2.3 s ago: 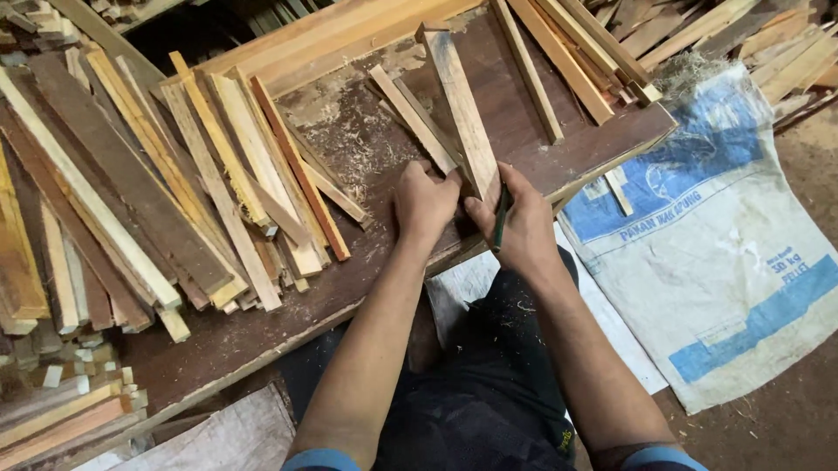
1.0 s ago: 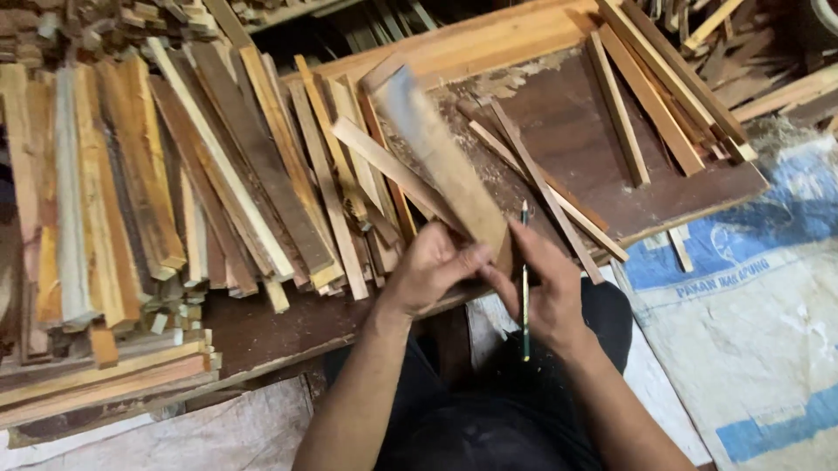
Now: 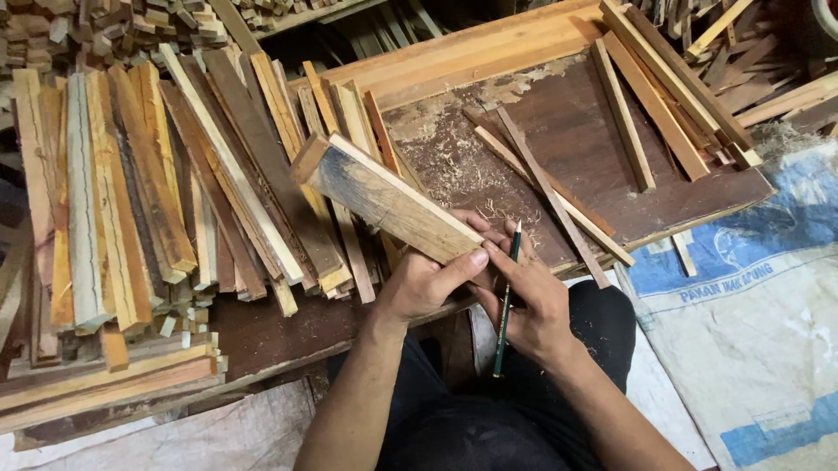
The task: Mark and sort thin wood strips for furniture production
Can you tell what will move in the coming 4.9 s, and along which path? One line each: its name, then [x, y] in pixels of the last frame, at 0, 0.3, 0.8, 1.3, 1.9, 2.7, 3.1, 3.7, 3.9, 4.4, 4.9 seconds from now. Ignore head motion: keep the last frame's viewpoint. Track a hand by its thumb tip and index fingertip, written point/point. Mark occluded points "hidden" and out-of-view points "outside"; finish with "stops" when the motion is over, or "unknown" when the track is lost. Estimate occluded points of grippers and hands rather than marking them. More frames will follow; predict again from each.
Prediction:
wooden template with dark stain and end block: [399, 209] [413, 227] [345, 229] [403, 243] [400, 242] [393, 223] [339, 220] [391, 226] [393, 237] [279, 258] [208, 274]
green pencil: [507, 301] [580, 295] [614, 288] [624, 301] [592, 281] [585, 262] [604, 255] [562, 296] [567, 289] [448, 246] [255, 217]
pale wood strip with rough edge: [406, 190] [407, 199] [346, 201] [412, 217] [406, 209] [396, 188] [341, 189] [384, 184] [393, 184] [315, 148] [178, 159]
left hand: [496, 263]/[494, 229] [494, 269]/[492, 236] [443, 253]/[441, 221] [499, 294]/[504, 275] [501, 298]/[506, 278] [478, 289]/[486, 270] [446, 250]/[442, 211] [457, 267]/[453, 197] [439, 273]/[437, 193] [287, 247]/[303, 225] [205, 255]/[207, 230]
right hand: [470, 281]/[485, 243] [528, 267]/[522, 223] [524, 251]/[504, 254] [537, 249]/[506, 250] [493, 240]/[472, 258] [489, 213]/[457, 212] [519, 235]/[499, 244] [494, 270]/[483, 255] [484, 263]/[475, 266] [375, 229]/[364, 229] [219, 222]/[242, 222]

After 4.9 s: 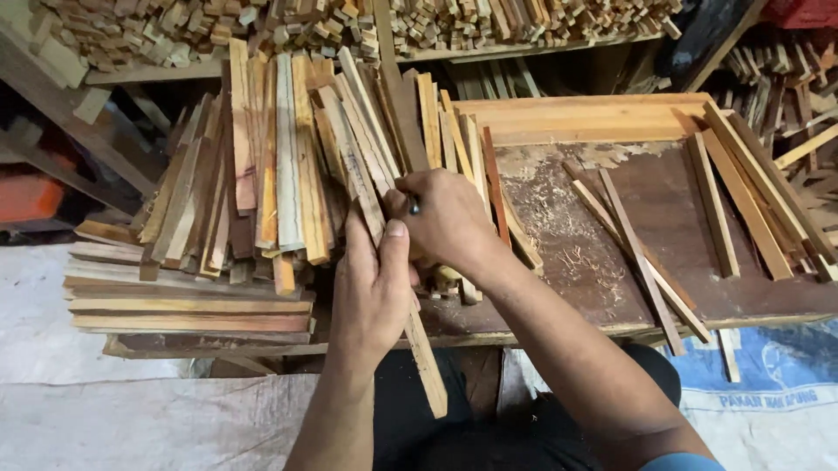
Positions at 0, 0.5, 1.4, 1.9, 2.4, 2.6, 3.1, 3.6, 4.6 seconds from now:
wooden template with dark stain and end block: [380, 242] [395, 245] [662, 209] [654, 195] [629, 201] [583, 203] [536, 249] [536, 252] [531, 243]
green pencil: [414, 205] [488, 230] [682, 308] [703, 328] [703, 349] [655, 335] [627, 348] [627, 350] [740, 356]
pale wood strip with rough edge: [371, 141] [394, 166] stops
grey-brown wood strip: [640, 259] [640, 259] [640, 259] [584, 209] [540, 223] [524, 219] [534, 231] [529, 228] [512, 225]
left hand: [397, 224]/[379, 205] [403, 239]/[389, 215] [646, 298]/[625, 274] [632, 275]/[609, 263] [609, 269]/[606, 254] [628, 283]/[609, 274] [620, 301]/[618, 272] [612, 299]/[612, 273] [596, 283]/[598, 253]
right hand: [390, 201]/[395, 207] [426, 201]/[420, 207] [661, 296]/[692, 270] [639, 302]/[674, 267] [616, 307]/[650, 277] [596, 312]/[639, 274] [591, 325]/[617, 296] [592, 331]/[620, 299] [673, 317]/[654, 320]

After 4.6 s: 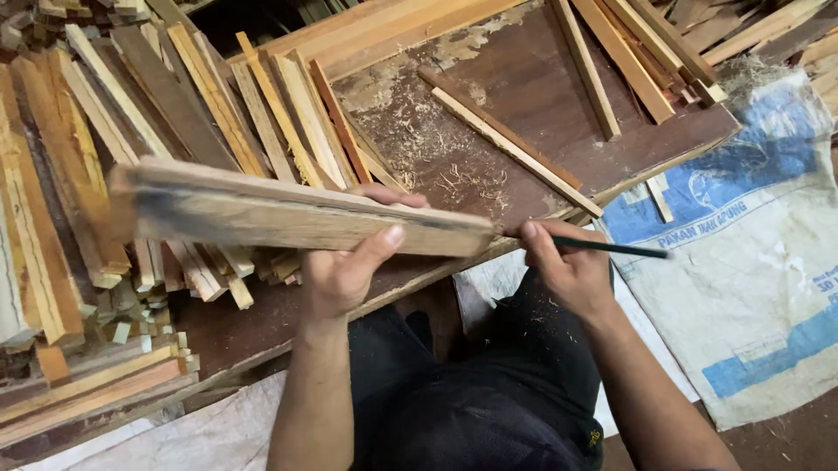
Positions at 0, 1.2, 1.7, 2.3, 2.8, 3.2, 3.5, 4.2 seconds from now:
wooden template with dark stain and end block: [308, 220] [390, 229] [376, 215] [253, 228] [387, 219] [350, 210] [384, 213] [261, 241]
green pencil: [589, 245] [531, 247] [557, 244] [578, 225] [544, 235] [563, 238] [545, 277] [428, 243]
grey-brown wood strip: [314, 194] [381, 186] [376, 175] [252, 195] [383, 175] [345, 182] [379, 167] [279, 144]
left hand: [398, 235]/[396, 199] [466, 282]/[466, 272] [471, 265]/[479, 258] [361, 234]/[356, 194] [463, 274]/[464, 259] [440, 249]/[441, 206] [429, 235]/[429, 180] [252, 216]/[264, 211]
right hand: [522, 226]/[509, 235] [437, 209]/[413, 211] [459, 208]/[437, 208] [520, 211]/[509, 226] [449, 199]/[420, 195] [480, 218]/[463, 225] [472, 247]/[461, 233] [342, 212]/[332, 198]

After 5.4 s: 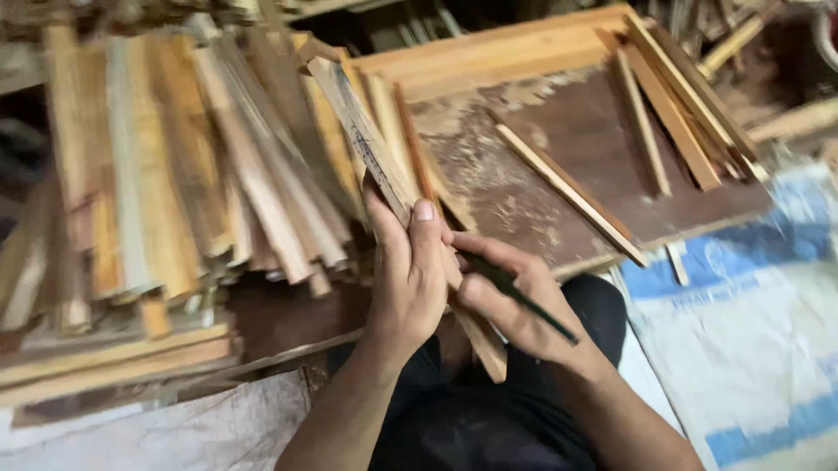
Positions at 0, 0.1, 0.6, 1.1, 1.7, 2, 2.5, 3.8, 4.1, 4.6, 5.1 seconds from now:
wooden template with dark stain and end block: [399, 209] [430, 203] [588, 129] [529, 154] [492, 192] [474, 189] stops
green pencil: [517, 296] [534, 313] [622, 226] [574, 234] [599, 229] [725, 178] [744, 85] [558, 166] [542, 167] [501, 242] [496, 243]
orange wood strip: [673, 118] [673, 118] [673, 118] [673, 118] [673, 118] [673, 118] [673, 118] [536, 140] [520, 145] [525, 171] [525, 171]
bunch of mixed wood strips: [697, 98] [697, 98] [697, 98] [697, 98] [697, 98] [697, 98] [702, 92] [565, 138] [547, 138] [564, 163] [564, 163]
thin cream wood strip: [571, 195] [571, 195] [571, 195] [565, 187] [558, 177] [564, 203] [564, 203] [556, 170] [544, 175] [556, 160] [556, 160]
thin reddish-brown wood strip: [563, 177] [563, 177] [563, 177] [563, 177] [563, 177] [563, 177] [563, 177] [540, 129] [516, 135] [527, 157] [527, 157]
tan square wood strip: [643, 122] [643, 122] [643, 122] [643, 122] [643, 122] [643, 122] [642, 128] [523, 143] [506, 145] [513, 173] [513, 173]
left hand: [422, 203]/[380, 168] [459, 201]/[419, 181] [567, 202]/[548, 194] [582, 189]/[539, 192] [546, 202]/[509, 205] [596, 180]/[566, 163] [691, 104]/[628, 104] [624, 152]/[582, 183] [612, 153]/[558, 189] [502, 231]/[495, 246] [512, 236]/[500, 248]
right hand: [457, 278]/[445, 239] [472, 308]/[482, 238] [598, 211]/[628, 185] [564, 220]/[574, 193] [591, 206]/[583, 180] [707, 175]/[683, 191] [741, 97]/[736, 116] [587, 194]/[599, 206] [569, 188]/[581, 206] [509, 263]/[521, 241] [503, 283]/[524, 253]

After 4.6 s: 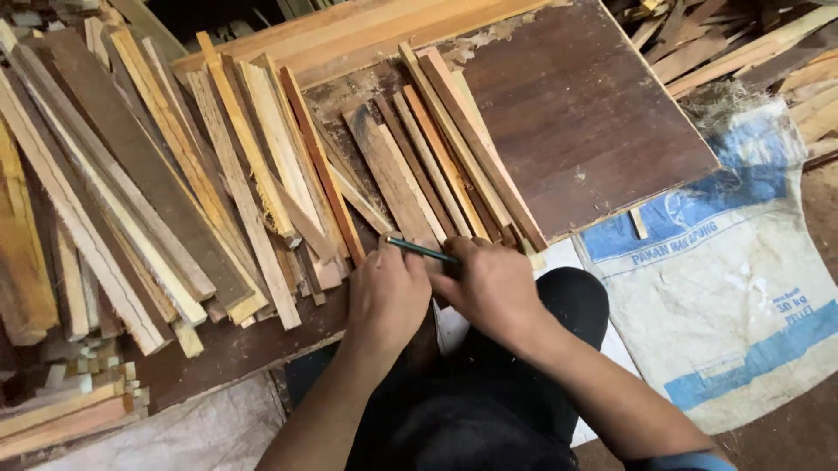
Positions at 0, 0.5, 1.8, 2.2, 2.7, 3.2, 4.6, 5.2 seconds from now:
wooden template with dark stain and end block: [397, 183] [397, 183] [459, 185] [480, 169] [452, 178] [463, 182] [384, 204] [358, 236]
green pencil: [424, 251] [421, 251] [544, 241] [548, 258] [503, 270] [508, 277] [499, 338] [486, 349]
orange wood strip: [445, 160] [445, 160] [441, 219] [431, 194] [383, 190] [374, 202] hidden [358, 218]
left hand: [415, 247]/[414, 260] [429, 250]/[424, 258] [443, 237]/[444, 252] [434, 237]/[436, 231] [431, 256]/[435, 243] [423, 259]/[424, 226] [460, 310]/[440, 306] [428, 294]/[424, 260]
right hand: [433, 276]/[447, 247] [430, 296]/[455, 257] [491, 272]/[487, 268] [495, 290]/[495, 254] [466, 311]/[470, 273] [478, 306]/[483, 267] [476, 313]/[477, 267] [472, 320]/[468, 284]

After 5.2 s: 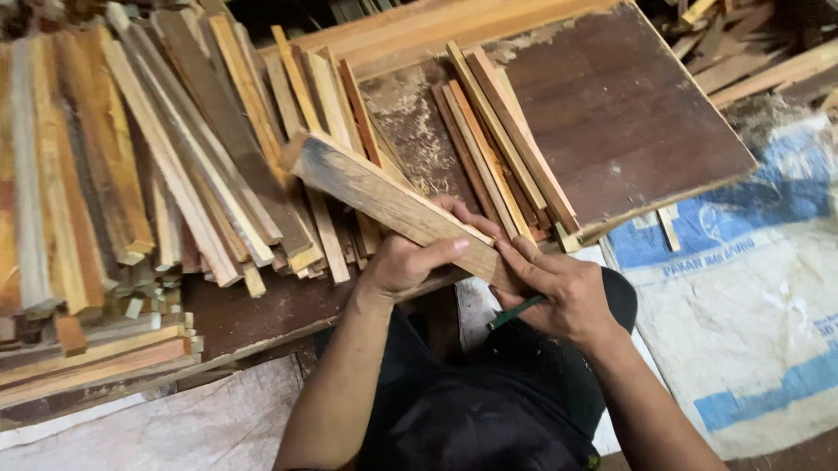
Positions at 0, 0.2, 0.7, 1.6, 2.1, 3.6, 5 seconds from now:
wooden template with dark stain and end block: [399, 209] [394, 211] [398, 214] [417, 230] [429, 241] [415, 223] [352, 222]
green pencil: [516, 311] [515, 311] [627, 279] [611, 279] [593, 255] [592, 248] [546, 252]
orange wood strip: [403, 187] [399, 184] [400, 189] [424, 201] [419, 200] [419, 188] [406, 127]
left hand: [467, 244]/[463, 218] [466, 241]/[461, 213] [486, 250]/[485, 218] [509, 289]/[513, 263] [497, 291]/[509, 255] [494, 267]/[496, 259] [402, 236]/[387, 177]
right hand: [502, 286]/[500, 249] [502, 283]/[498, 247] [563, 219]/[522, 236] [533, 227]/[498, 224] [496, 209]/[479, 243] [514, 212]/[491, 204] [468, 226]/[459, 220]

